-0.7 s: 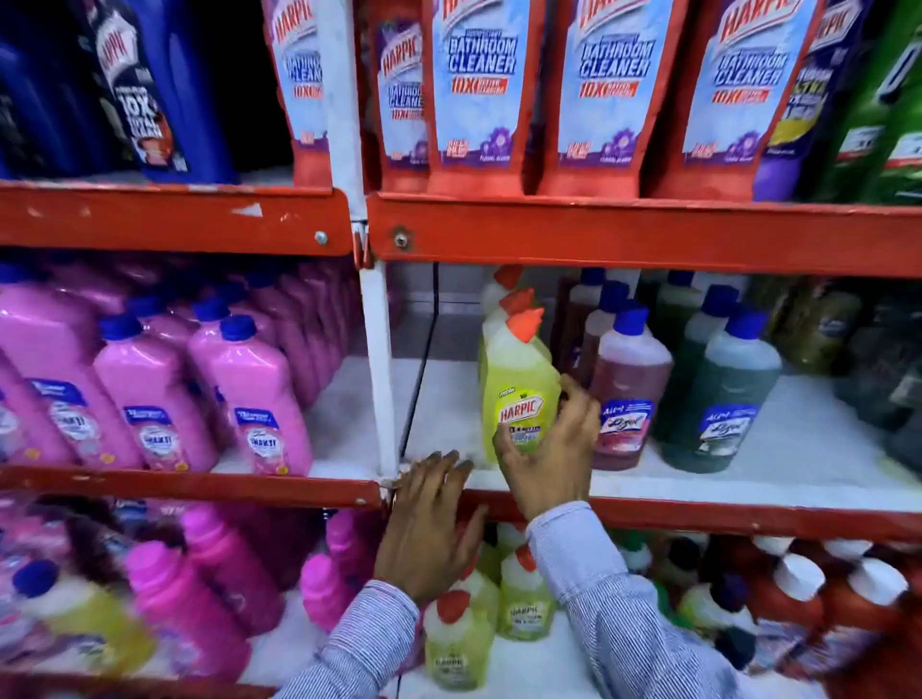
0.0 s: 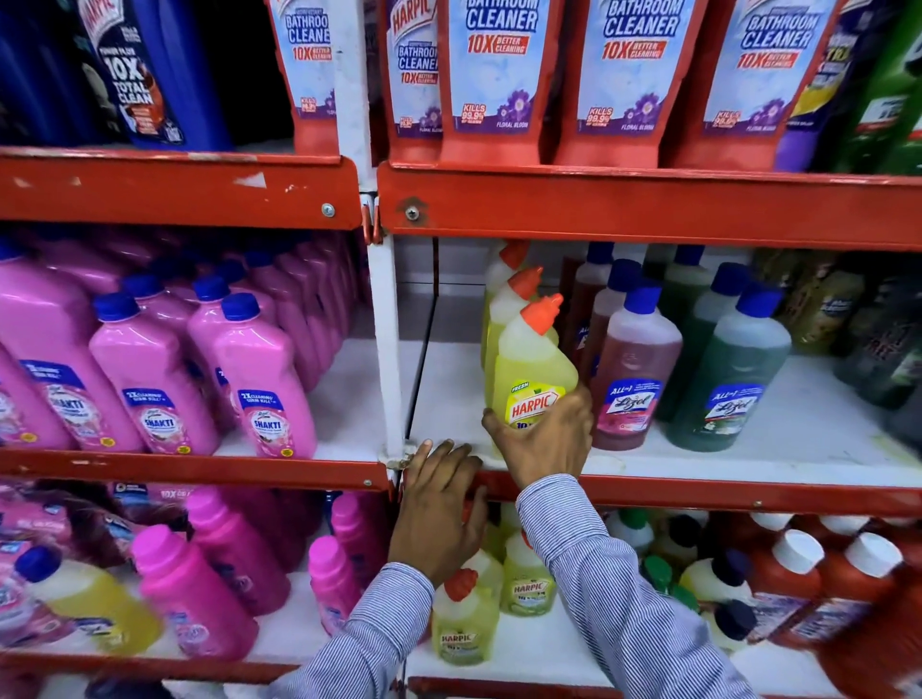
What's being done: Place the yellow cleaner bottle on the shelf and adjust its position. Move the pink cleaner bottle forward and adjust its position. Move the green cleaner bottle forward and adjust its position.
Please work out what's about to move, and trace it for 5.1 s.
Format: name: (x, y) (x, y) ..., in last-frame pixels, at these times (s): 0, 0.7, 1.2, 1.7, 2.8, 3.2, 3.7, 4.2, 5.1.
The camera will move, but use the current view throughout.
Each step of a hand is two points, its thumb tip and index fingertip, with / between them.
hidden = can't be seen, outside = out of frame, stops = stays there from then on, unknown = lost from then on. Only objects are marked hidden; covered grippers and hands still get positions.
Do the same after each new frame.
yellow Harpic cleaner bottle: (533, 382) (537, 396) (539, 401) (539, 401) (539, 401) (539, 401) (539, 401) (539, 401) (530, 397)
pink Lizol cleaner bottle: (632, 372) (632, 372) (631, 370) (647, 383) (652, 396) stops
green Lizol cleaner bottle: (732, 375) (732, 375) (732, 375) (732, 375) (732, 365) (746, 385) (753, 393) (761, 400) (761, 400)
left hand: (481, 492)/(478, 462) (479, 493)/(475, 466) (482, 492)/(478, 468) (484, 491)/(477, 466) (487, 492)/(477, 466) (486, 493)/(477, 467) (486, 491)/(476, 467) (517, 467)/(503, 440) (514, 465)/(502, 431)
right hand: (486, 413)/(567, 392) (504, 424)/(590, 391) (580, 415)/(659, 400) (596, 436)/(666, 432) (674, 416)/(766, 398) (686, 433)/(783, 422) (692, 443)/(799, 435) (587, 486)/(590, 450) (561, 474)/(558, 428)

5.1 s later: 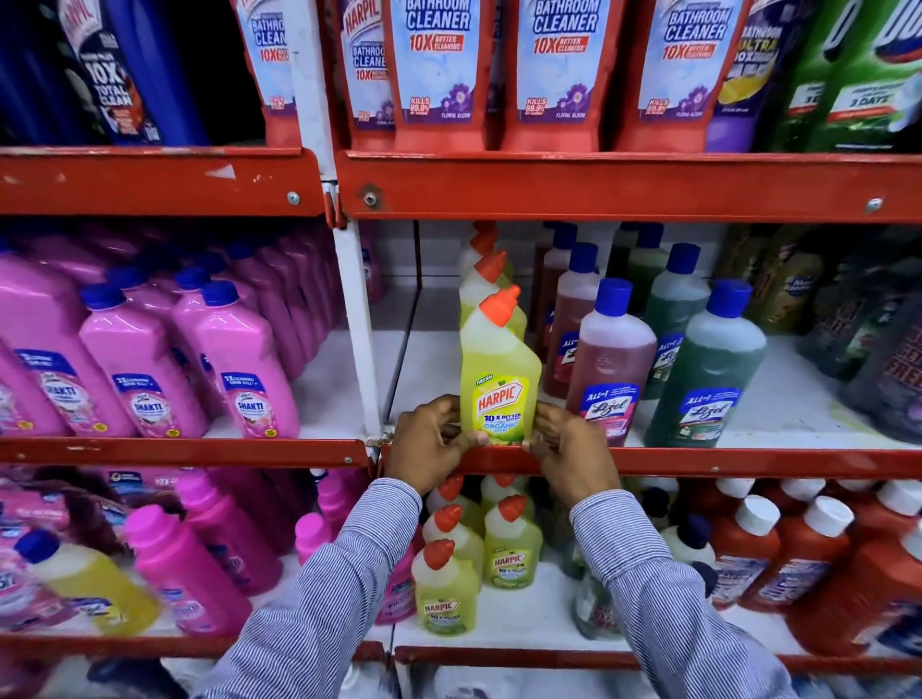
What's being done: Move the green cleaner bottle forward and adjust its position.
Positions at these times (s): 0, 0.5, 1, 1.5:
left hand: (485, 439)/(474, 408) (543, 445)/(530, 438) (587, 433)/(569, 417) (581, 431)/(568, 414)
right hand: (528, 445)/(526, 403) (609, 436)/(642, 405) (604, 450)/(620, 399) (620, 446)/(628, 395)

